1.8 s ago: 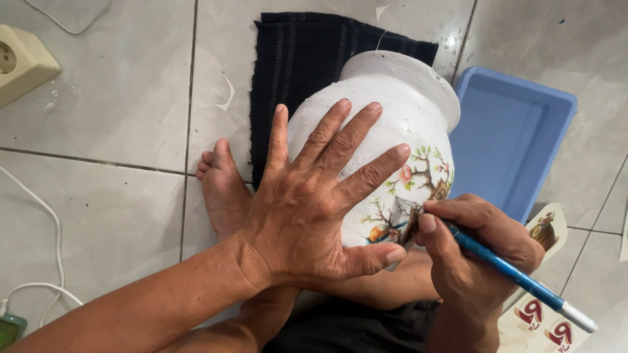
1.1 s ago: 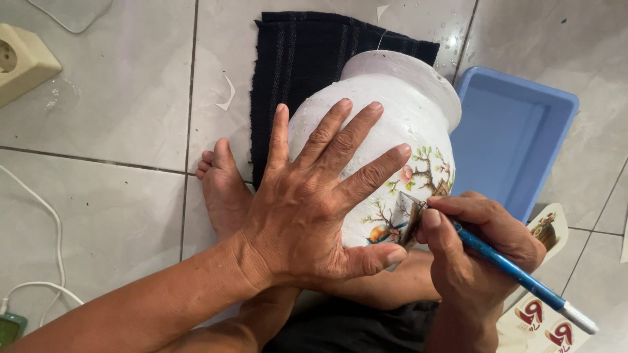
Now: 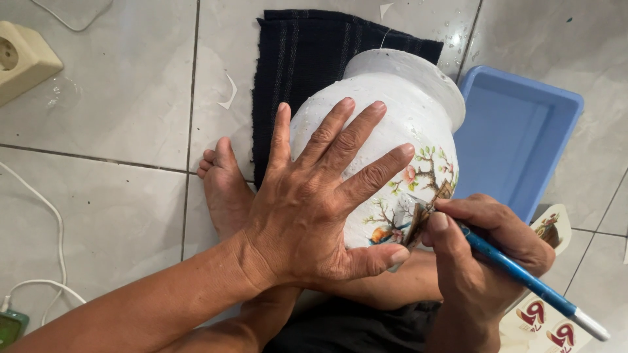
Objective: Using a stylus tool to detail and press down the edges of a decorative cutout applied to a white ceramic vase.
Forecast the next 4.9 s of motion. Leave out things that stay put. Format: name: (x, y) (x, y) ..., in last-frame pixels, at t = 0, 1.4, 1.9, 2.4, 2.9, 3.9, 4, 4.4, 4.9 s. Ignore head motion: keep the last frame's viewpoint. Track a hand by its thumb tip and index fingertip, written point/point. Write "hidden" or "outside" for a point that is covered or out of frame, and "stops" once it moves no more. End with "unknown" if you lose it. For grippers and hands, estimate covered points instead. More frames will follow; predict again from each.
blue-handled craft stylus: (508, 268) (529, 227) (524, 227) (524, 230) (526, 231) (526, 225) (526, 217) (533, 209) (538, 203)
right hand: (436, 216)/(445, 208) (436, 207)/(446, 193) (438, 202)/(447, 196) (436, 204)/(443, 196) (435, 204)/(442, 197) (432, 203)/(442, 195) (433, 203)/(442, 190) (439, 196)/(446, 192) (442, 193)/(450, 190)

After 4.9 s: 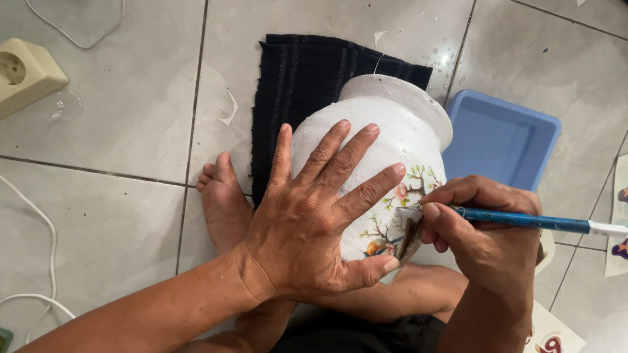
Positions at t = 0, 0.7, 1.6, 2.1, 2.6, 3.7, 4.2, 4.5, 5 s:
blue-handled craft stylus: (512, 220) (491, 283) (457, 281) (452, 286) (456, 286) (451, 282) (455, 284) (441, 286) (441, 286)
left hand: (388, 260)/(400, 171) (388, 258)/(397, 170) (387, 255)/(397, 169) (390, 255)/(397, 169) (388, 256)/(396, 168) (387, 254)/(396, 166) (386, 254)/(395, 166) (385, 260)/(394, 168) (380, 272)/(395, 169)
right hand: (428, 210)/(435, 208) (431, 237)/(449, 230) (412, 226)/(422, 227) (411, 231)/(422, 235) (410, 234)/(421, 231) (398, 235)/(411, 229) (401, 233)/(412, 228) (401, 235)/(416, 237) (397, 234)/(411, 233)

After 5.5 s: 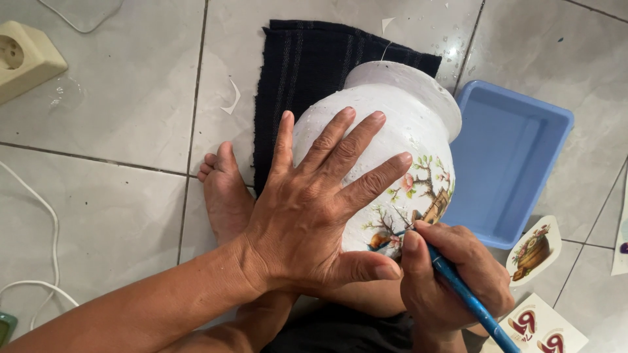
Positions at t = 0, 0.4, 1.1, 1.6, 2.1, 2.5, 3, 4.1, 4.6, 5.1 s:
blue-handled craft stylus: (459, 286) (455, 281) (465, 284) (466, 277) (474, 277) (470, 285) (474, 283) (478, 283) (494, 292) (476, 299)
white ceramic vase with decal: (376, 164) (377, 164) (374, 165) (375, 164) (374, 165) (375, 165) (376, 165) (377, 162) (379, 165) (380, 178)
right hand: (412, 231)/(422, 228) (404, 228)/(417, 222) (405, 231)/(418, 221) (404, 230)/(417, 215) (411, 230)/(420, 218) (410, 235)/(420, 226) (415, 230)/(425, 220) (413, 226)/(423, 216) (434, 231)/(448, 225) (416, 238)/(428, 230)

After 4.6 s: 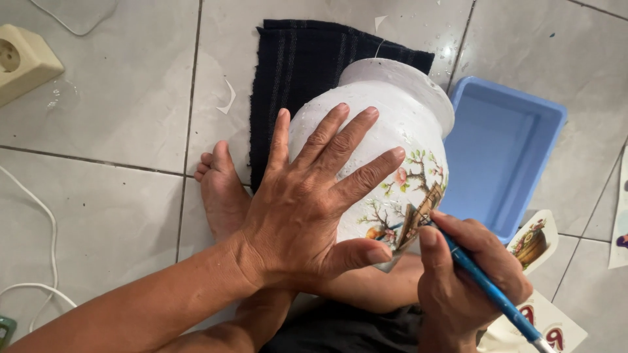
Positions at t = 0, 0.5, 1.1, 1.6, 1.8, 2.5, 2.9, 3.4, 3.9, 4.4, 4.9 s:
blue-handled craft stylus: (485, 283) (468, 291) (461, 281) (461, 280) (461, 278) (457, 285) (448, 292) (455, 294) (460, 282) (459, 275) (462, 294)
white ceramic vase with decal: (369, 161) (370, 173) (368, 172) (369, 171) (367, 171) (366, 171) (366, 171) (367, 171) (368, 172) (368, 168) (389, 164)
left hand: (385, 254)/(401, 158) (381, 260)/(400, 155) (380, 257)/(397, 155) (380, 255)/(398, 153) (381, 254)/(399, 154) (377, 250)/(399, 153) (379, 249)/(396, 153) (380, 247)/(397, 152) (382, 247)/(399, 152) (382, 246)/(399, 152) (396, 232)/(398, 121)
right hand: (426, 226)/(440, 219) (409, 233)/(421, 225) (406, 226)/(418, 218) (410, 225)/(422, 217) (409, 221)/(422, 214) (407, 230)/(423, 220) (399, 236)/(415, 225) (410, 237)/(425, 227) (414, 227)/(429, 218) (411, 223)/(428, 213) (416, 238)/(428, 225)

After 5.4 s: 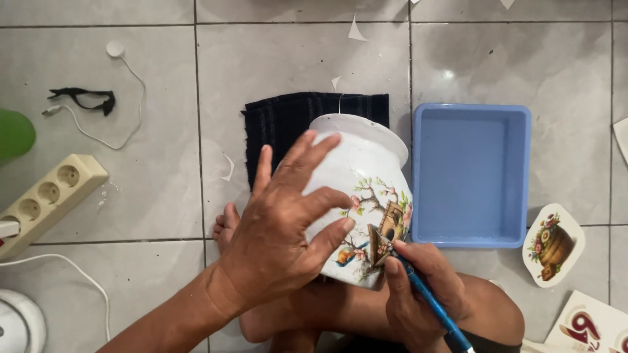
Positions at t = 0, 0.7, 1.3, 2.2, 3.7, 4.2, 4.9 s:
blue-handled craft stylus: (428, 297) (454, 288) (459, 232) (461, 239) (448, 237) (447, 241) (449, 243)
white ceramic vase with decal: (346, 200) (362, 191) (360, 190) (356, 190) stops
left hand: (347, 226)/(349, 212) (360, 221)/(355, 216) (356, 216)/(357, 211) (351, 218)/(359, 212) (339, 217)/(356, 163) (339, 218)/(356, 169) (340, 217)/(358, 180)
right hand: (388, 260)/(399, 247) (397, 254)/(406, 240) (397, 227)/(399, 216) (398, 229)/(399, 221) (388, 226)/(392, 219) (385, 230)/(388, 222) (392, 225)/(392, 215)

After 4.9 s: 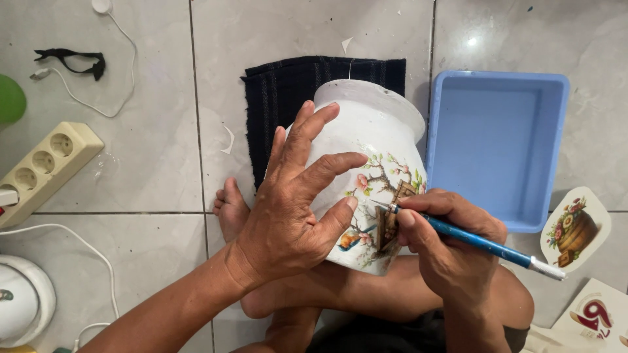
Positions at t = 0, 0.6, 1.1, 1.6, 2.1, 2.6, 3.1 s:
blue-handled craft stylus: (467, 237) (475, 240) (473, 185) (470, 184) (477, 183) (483, 208) (478, 222)
left hand: (344, 206)/(365, 165) (354, 201)/(363, 153) (355, 201)/(363, 149) (355, 200)/(362, 151) (354, 200)/(367, 157) stops
right hand: (403, 215)/(403, 204) (398, 226)/(403, 212) (396, 200)/(395, 199) (398, 202)/(394, 198) (402, 198)/(400, 192) (407, 211)/(404, 203) (406, 218)/(403, 207)

